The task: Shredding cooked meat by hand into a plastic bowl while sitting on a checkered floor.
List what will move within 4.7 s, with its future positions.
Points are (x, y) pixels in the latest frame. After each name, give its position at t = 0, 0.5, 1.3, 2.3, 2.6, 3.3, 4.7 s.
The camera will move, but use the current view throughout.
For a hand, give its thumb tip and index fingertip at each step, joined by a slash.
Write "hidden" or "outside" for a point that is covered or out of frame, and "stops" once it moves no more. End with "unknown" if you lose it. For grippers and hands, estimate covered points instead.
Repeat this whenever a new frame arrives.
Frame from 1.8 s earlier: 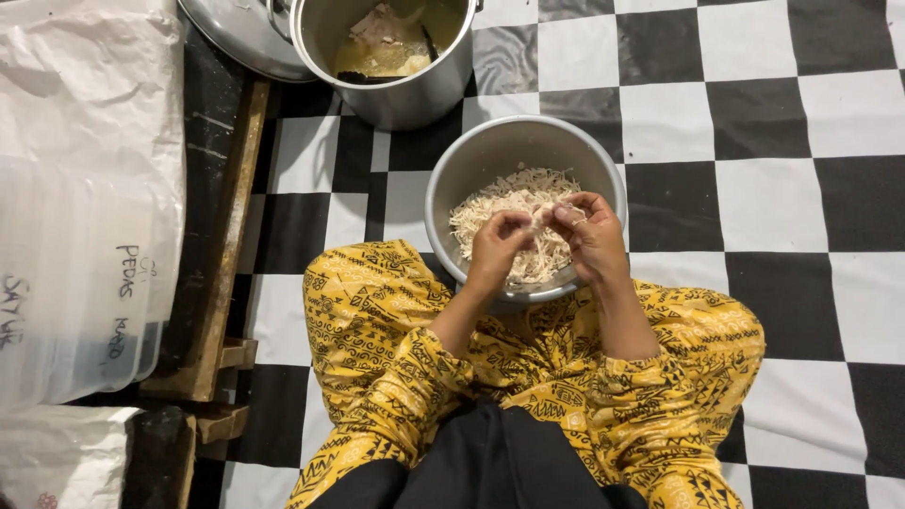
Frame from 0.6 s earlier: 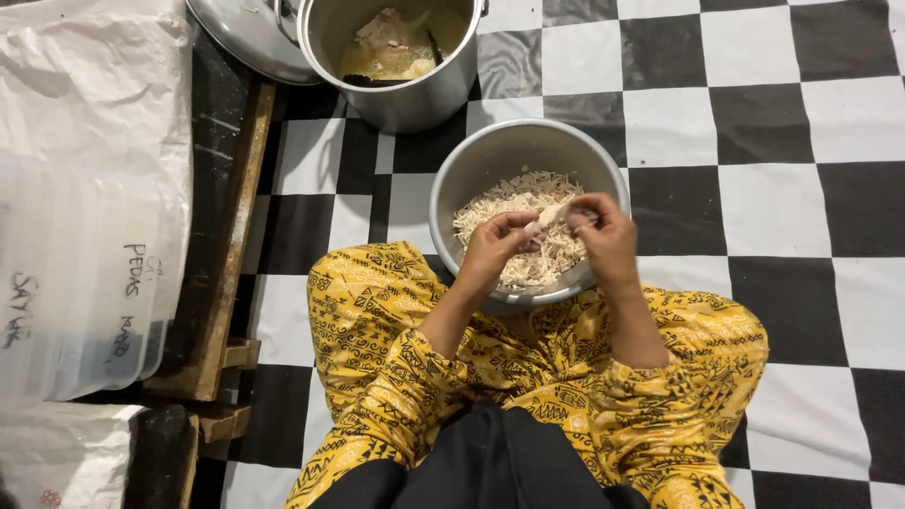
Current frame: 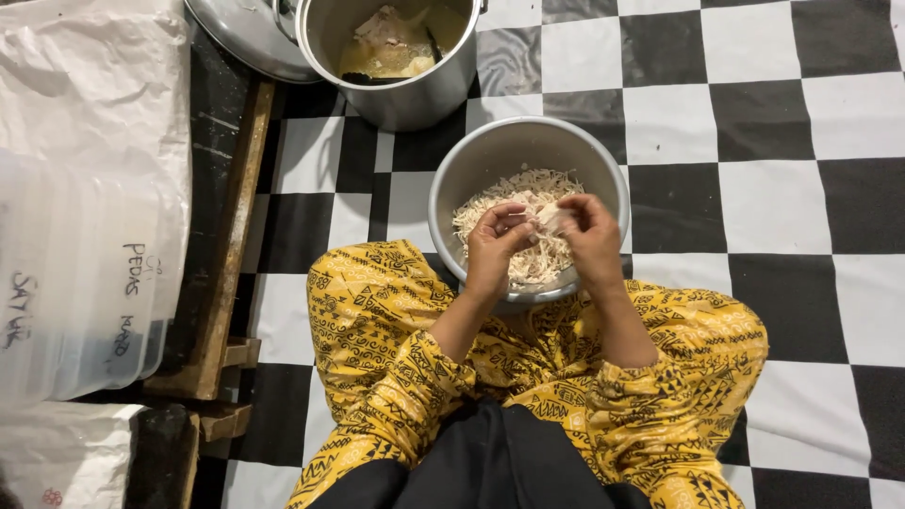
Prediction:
left hand: (530, 224)/(519, 206) (545, 238)/(531, 206) (539, 234)/(530, 209) stops
right hand: (562, 224)/(562, 207) (547, 230)/(550, 216) (566, 223)/(556, 213) (553, 234)/(547, 221) (538, 241)/(543, 228) (560, 230)/(547, 225) (535, 239)/(542, 217)

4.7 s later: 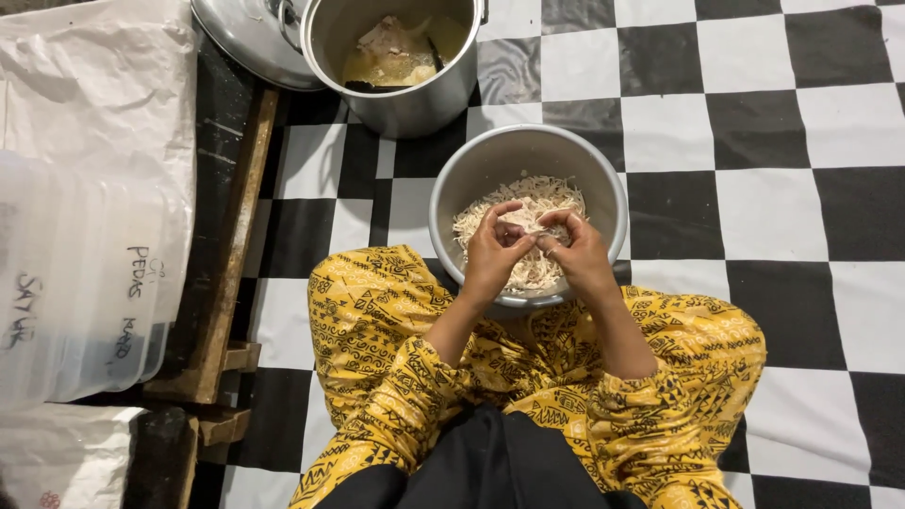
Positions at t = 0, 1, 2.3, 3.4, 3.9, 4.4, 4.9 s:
left hand: (535, 239)/(518, 204) (532, 240)/(514, 200) (537, 237)/(526, 206) (532, 240)/(518, 203) (532, 240)/(517, 201) (528, 237)/(519, 211) (548, 253)/(544, 247)
right hand: (535, 244)/(541, 222) (535, 245)/(537, 232) (563, 229)/(553, 219) (558, 235)/(547, 227) (540, 242)/(537, 232) (564, 230)/(554, 218) (549, 236)/(550, 218)

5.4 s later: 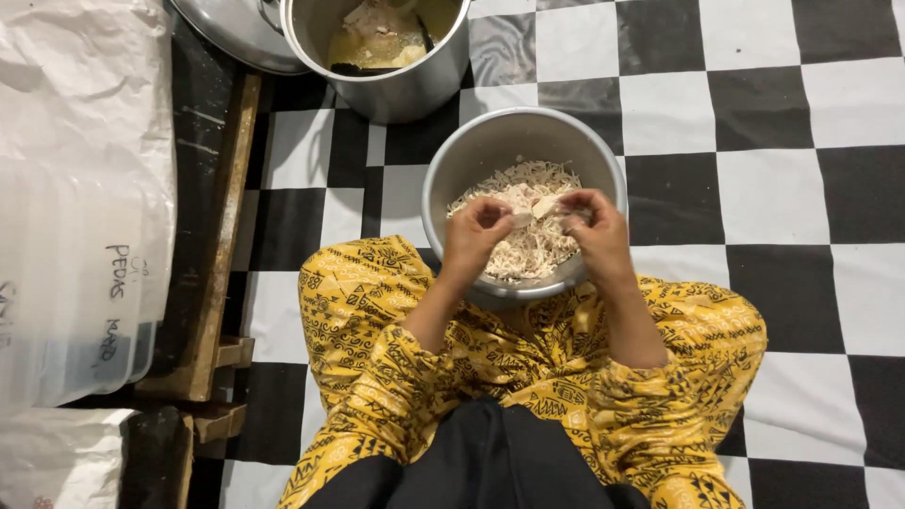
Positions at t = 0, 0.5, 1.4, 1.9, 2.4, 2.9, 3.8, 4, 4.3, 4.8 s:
piece of cooked chicken: hidden (525, 237) (534, 236) (537, 221) (539, 227) (524, 225) stops
left hand: (518, 222)/(513, 212) (523, 260)/(516, 258) (535, 253)/(533, 236) (526, 225)/(529, 206) (534, 231)/(537, 218) (526, 238)/(522, 212) (516, 233)/(507, 191) (523, 237)/(516, 196) (522, 237)/(518, 197) (517, 231)/(508, 183)
right hand: (562, 226)/(563, 201) (572, 243)/(566, 231) (534, 249)/(538, 228) (551, 237)/(547, 226) (545, 228)/(547, 210) (529, 238)/(539, 218) (539, 236)/(540, 222) (537, 236)/(542, 217) (531, 237)/(540, 225) (536, 238)/(536, 224)

